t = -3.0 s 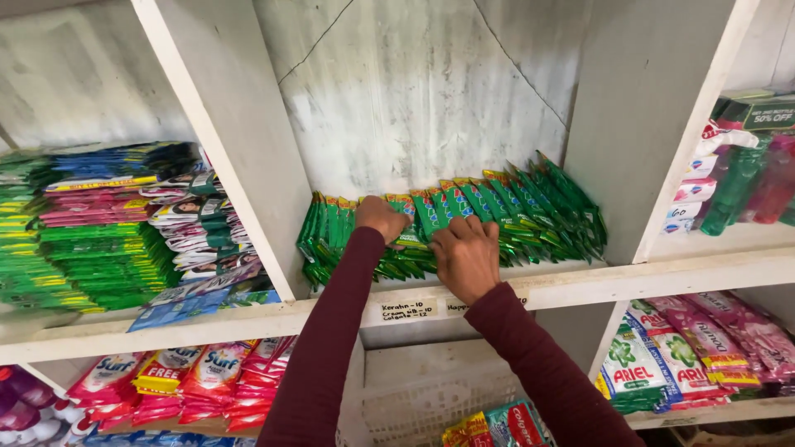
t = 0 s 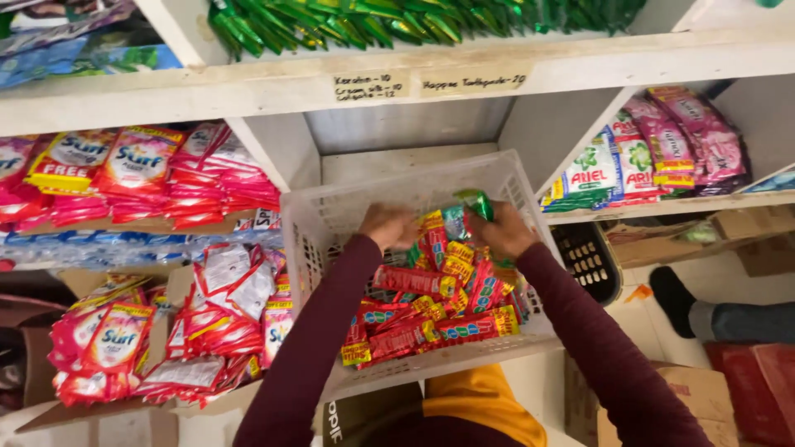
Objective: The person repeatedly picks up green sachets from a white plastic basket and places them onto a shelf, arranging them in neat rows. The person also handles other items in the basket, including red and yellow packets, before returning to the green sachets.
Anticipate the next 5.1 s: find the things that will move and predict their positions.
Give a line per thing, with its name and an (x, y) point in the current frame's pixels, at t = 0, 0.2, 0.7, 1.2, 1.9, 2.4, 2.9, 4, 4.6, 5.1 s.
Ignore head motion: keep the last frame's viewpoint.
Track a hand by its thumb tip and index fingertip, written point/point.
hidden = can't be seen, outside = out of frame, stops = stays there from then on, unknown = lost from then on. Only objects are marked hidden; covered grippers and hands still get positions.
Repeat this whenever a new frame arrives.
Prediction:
bunch of green sachets: (478, 209) (482, 220) (473, 265) (451, 328) (532, 238) (504, 244) (535, 224) (565, 225) stops
left hand: (412, 217)/(408, 223) (407, 246)/(399, 242) (416, 227)/(404, 236) (435, 239)/(413, 234) (419, 249)/(412, 253) (490, 227)/(475, 214) (459, 292)/(465, 247) (499, 297)/(512, 278) (381, 294)/(377, 280) (487, 298)/(489, 278)
right hand: (469, 223)/(468, 225) (482, 233)/(477, 231) (450, 284)/(440, 263) (421, 354)/(420, 350) (509, 242)/(503, 239) (466, 264)/(467, 230) (517, 225)/(522, 213) (543, 228)/(557, 214) (544, 225)/(558, 206) (545, 223)/(556, 215)

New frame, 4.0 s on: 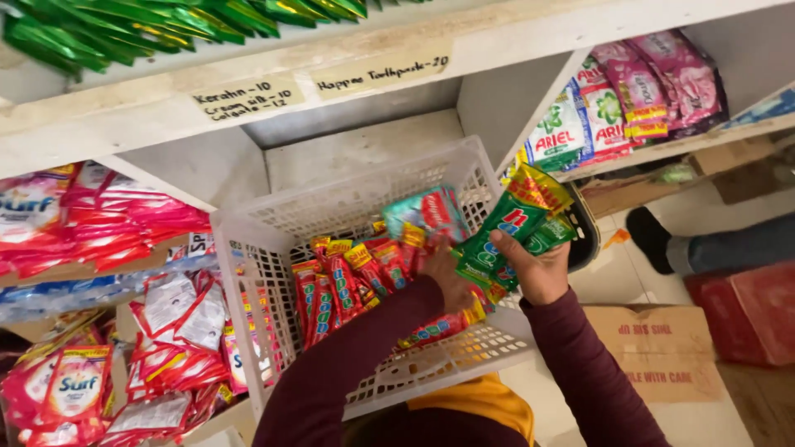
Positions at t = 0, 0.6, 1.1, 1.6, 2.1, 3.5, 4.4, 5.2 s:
bunch of green sachets: (519, 228) (517, 225) (518, 225) (511, 227) (513, 229) (505, 232) (471, 261) (475, 239)
strip of teal and red Colgate sachets: (425, 216) (419, 225) (419, 225) (419, 225) (422, 225) (406, 229) hidden (416, 233)
left hand: (466, 298)/(478, 274) (338, 314)/(334, 298) (455, 300)/(455, 277) (357, 289)/(354, 290) (441, 261)/(444, 251) (395, 274)/(390, 267) (440, 243)/(434, 237) (408, 302)/(405, 293)
right hand: (496, 234)/(510, 216) (495, 232)/(509, 209) (497, 229)/(508, 218) (491, 234)/(500, 215) (493, 235)/(505, 215) (487, 239)/(492, 221) (464, 285)/(460, 250) (462, 254)/(464, 219)

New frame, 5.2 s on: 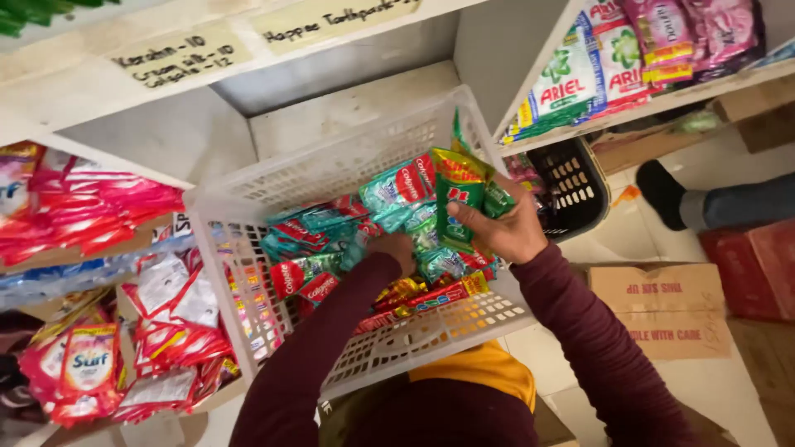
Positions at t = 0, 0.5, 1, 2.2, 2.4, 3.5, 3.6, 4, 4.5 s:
bunch of green sachets: (465, 192) (458, 194) (471, 186) (521, 170) (512, 169) (501, 171) (500, 166) (480, 175) (377, 234)
red and yellow sachet: hidden hidden hidden hidden hidden hidden hidden (425, 226) (445, 255)
left hand: (406, 264)/(403, 255) (413, 246)/(408, 245) (373, 227)/(379, 209) (446, 216)/(439, 199) (419, 213)/(413, 197) (391, 258)/(399, 243) (392, 244)/(396, 230) (372, 216)/(365, 164) (305, 190)/(298, 184)
right hand: (450, 210)/(452, 171) (447, 215)/(447, 174) (456, 203)/(459, 174) (502, 180)/(516, 159) (493, 179)/(503, 161) (479, 184)/(491, 163) (477, 181)/(491, 163) (464, 190)/(471, 160) (368, 186)/(360, 175)

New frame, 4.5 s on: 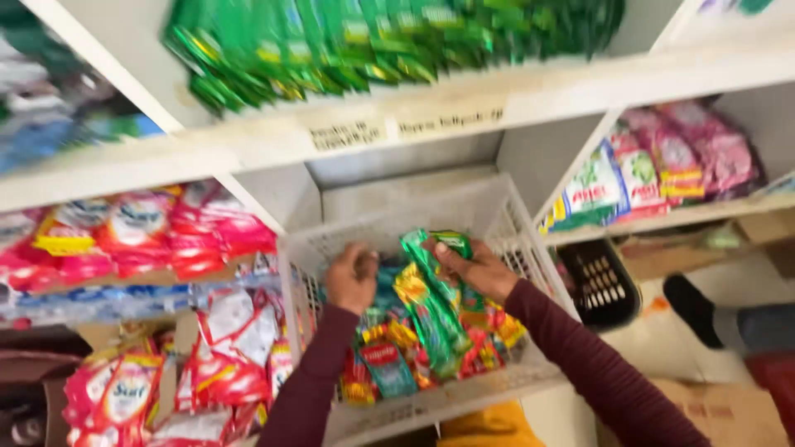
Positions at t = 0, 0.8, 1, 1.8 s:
bunch of green sachets: (437, 296) (435, 318) (435, 318) hidden
green sachet with yellow end: hidden (386, 223) (400, 238) (423, 312)
left hand: (376, 254)/(370, 248) (377, 251)/(370, 252) (385, 264)/(380, 256) (398, 248)/(396, 243)
right hand: (435, 253)/(426, 246) (494, 192)/(477, 196) (442, 231)/(441, 204) (414, 254)/(408, 257)

